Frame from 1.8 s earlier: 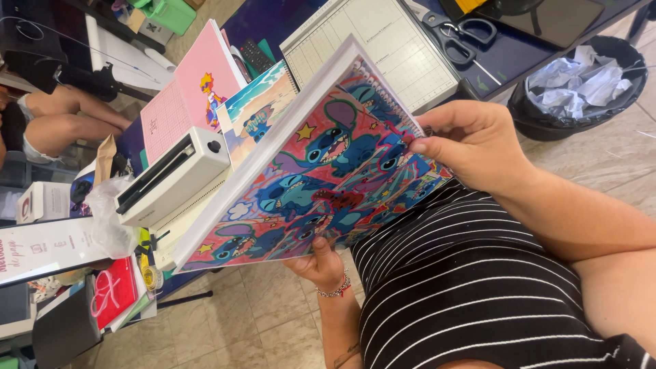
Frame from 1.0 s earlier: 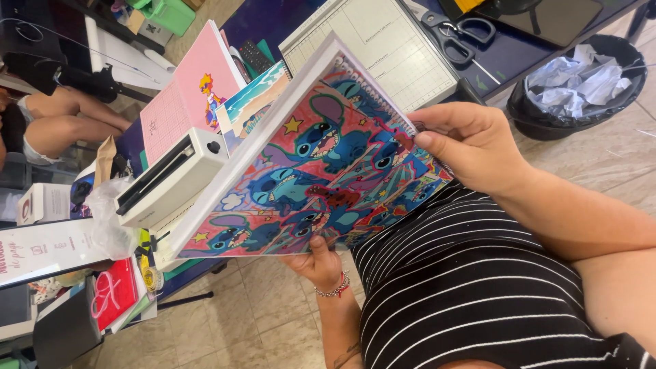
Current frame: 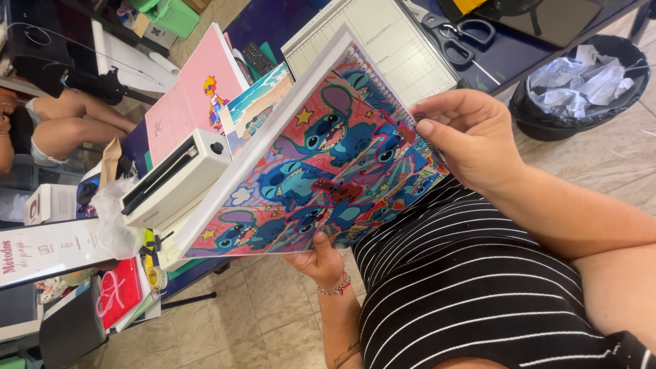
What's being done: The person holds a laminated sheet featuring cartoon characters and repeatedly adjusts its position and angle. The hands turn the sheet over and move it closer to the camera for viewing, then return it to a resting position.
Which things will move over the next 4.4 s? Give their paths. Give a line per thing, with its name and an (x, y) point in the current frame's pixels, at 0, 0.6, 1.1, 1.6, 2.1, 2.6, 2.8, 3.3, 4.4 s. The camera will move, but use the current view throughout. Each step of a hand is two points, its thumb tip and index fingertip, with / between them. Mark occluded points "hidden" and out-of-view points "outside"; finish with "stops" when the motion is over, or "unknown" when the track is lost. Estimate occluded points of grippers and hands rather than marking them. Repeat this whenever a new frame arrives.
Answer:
left hand: (318, 228)/(276, 221) (321, 233)/(274, 230) (317, 232)/(273, 228) (317, 236)/(270, 232) (314, 234)/(272, 228) (317, 232)/(277, 226) (318, 232)/(278, 226) (321, 230)/(278, 224) (332, 233)/(292, 228)
right hand: (414, 128)/(418, 106) (408, 133)/(403, 106) (418, 129)/(403, 119) (417, 141)/(405, 124) (413, 140)/(395, 125) (413, 143)/(416, 113) (415, 134)/(407, 112) (417, 132)/(422, 107) (426, 122)/(425, 104)

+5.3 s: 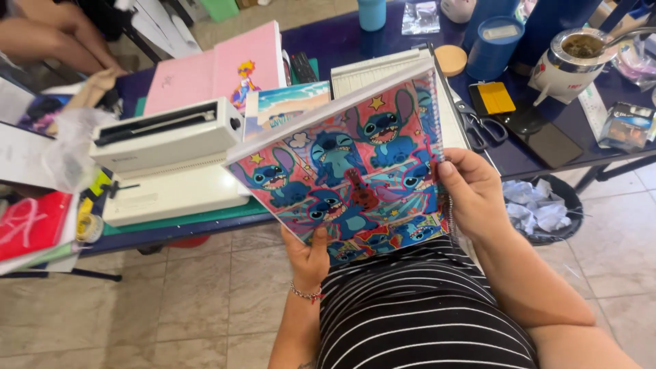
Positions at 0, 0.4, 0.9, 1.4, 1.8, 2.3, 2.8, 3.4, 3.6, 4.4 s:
Stitch collage spiral notebook: (352, 182) (351, 173) (370, 143) (372, 142) (379, 144) (377, 146) (351, 158) (348, 171) (345, 167) (350, 183)
left hand: (322, 229)/(296, 206) (315, 223)/(274, 200) (323, 181)/(295, 131) (362, 127)/(384, 77) (382, 122)/(371, 94) (372, 130)/(364, 106) (307, 181)/(290, 162) (307, 204)/(283, 181) (303, 204)/(273, 178) (309, 219)/(276, 193)
right hand: (442, 164)/(436, 155) (440, 166)/(441, 144) (433, 161)/(440, 136) (387, 183)/(376, 182) (391, 179)/(380, 179) (395, 178)/(382, 181) (431, 165)/(422, 156) (425, 167)/(420, 154) (423, 159)/(421, 145) (440, 173)/(435, 158)

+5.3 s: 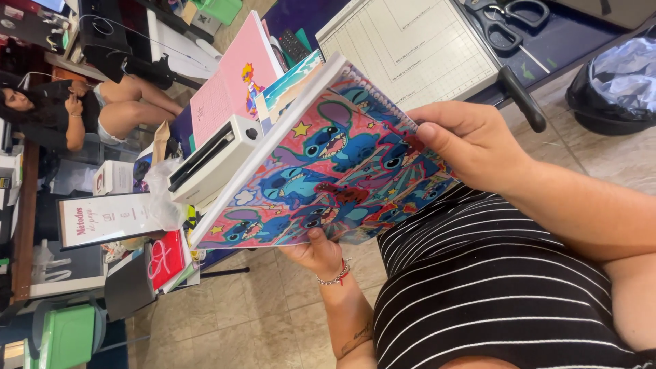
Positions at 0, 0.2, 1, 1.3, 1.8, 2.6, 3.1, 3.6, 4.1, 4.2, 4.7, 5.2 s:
Stitch collage spiral notebook: (328, 179) (330, 178) (333, 178) (332, 178) (339, 183) (339, 182) (341, 181) (339, 183) (343, 191) (347, 197) (346, 195) (342, 194)
left hand: (314, 223)/(273, 212) (314, 221)/(276, 211) (317, 218)/(282, 207) (316, 218)/(280, 207) (319, 225)/(281, 216) (323, 223)/(289, 213) (322, 222)/(294, 213) (323, 223)/(288, 216) (324, 229)/(284, 224) (325, 239)/(282, 235) stops
right hand: (419, 127)/(402, 118) (418, 131)/(408, 116) (413, 139)/(407, 118) (419, 132)/(413, 113) (417, 133)/(424, 110) (420, 130)/(413, 119) (417, 134)/(397, 127) (424, 133)/(420, 113) (426, 137)/(428, 116) (425, 137)/(427, 118) (415, 150)/(426, 128) (415, 143)/(417, 120)

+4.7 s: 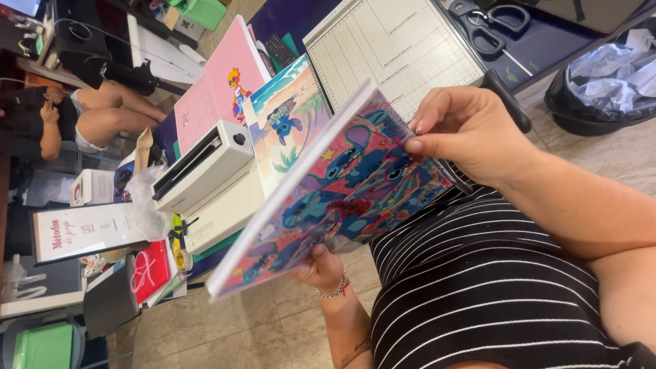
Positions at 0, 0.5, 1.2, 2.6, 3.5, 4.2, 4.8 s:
Stitch collage spiral notebook: (338, 198) (334, 197) (333, 186) (336, 187) (338, 183) (340, 186) (390, 170)
left hand: (319, 242)/(272, 243) (319, 239)/(272, 239) (319, 228)/(282, 222) (319, 232)/(273, 228) (320, 227)/(283, 221) (318, 230)/(280, 226) (343, 228)/(328, 219)
right hand: (406, 151)/(416, 129) (406, 144)/(407, 121) (406, 138)/(405, 112) (405, 130)/(386, 116) (407, 124)/(396, 109) (404, 127)/(403, 107) (451, 106)/(433, 97)

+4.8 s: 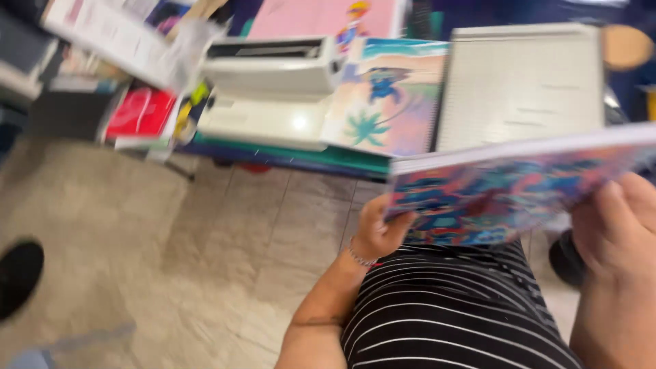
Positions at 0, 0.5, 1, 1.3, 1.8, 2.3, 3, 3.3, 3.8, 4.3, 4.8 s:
Stitch collage spiral notebook: (497, 195) (458, 209) (501, 197) (488, 203) (457, 187) (448, 185) (444, 193) (443, 196) (448, 192) (442, 182) (445, 183)
left hand: (410, 215)/(404, 198) (406, 222)/(399, 206) (410, 225)/(403, 204) (410, 225)/(401, 201) (396, 207)/(384, 183) (390, 209)/(378, 182) (385, 219)/(358, 192) (380, 223)/(353, 195) (386, 216)/(366, 189) (385, 206)/(364, 178) (389, 206)/(366, 179)

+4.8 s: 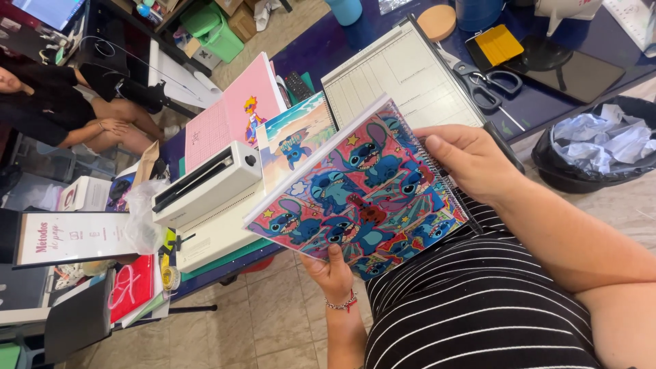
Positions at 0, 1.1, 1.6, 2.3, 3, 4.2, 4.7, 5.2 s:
Stitch collage spiral notebook: (356, 201) (364, 203) (366, 205) stops
left hand: (334, 242)/(301, 231) (340, 247)/(321, 236) (343, 247)/(325, 235) (343, 247)/(320, 234) (342, 246)/(320, 234) (341, 249)/(311, 239) stops
right hand: (424, 141)/(411, 132) (427, 140)/(424, 125) (426, 146)/(422, 130) (432, 145)/(432, 131) (429, 142)/(427, 132) (428, 157)/(426, 134) (429, 145)/(421, 128) (434, 141)/(436, 125)

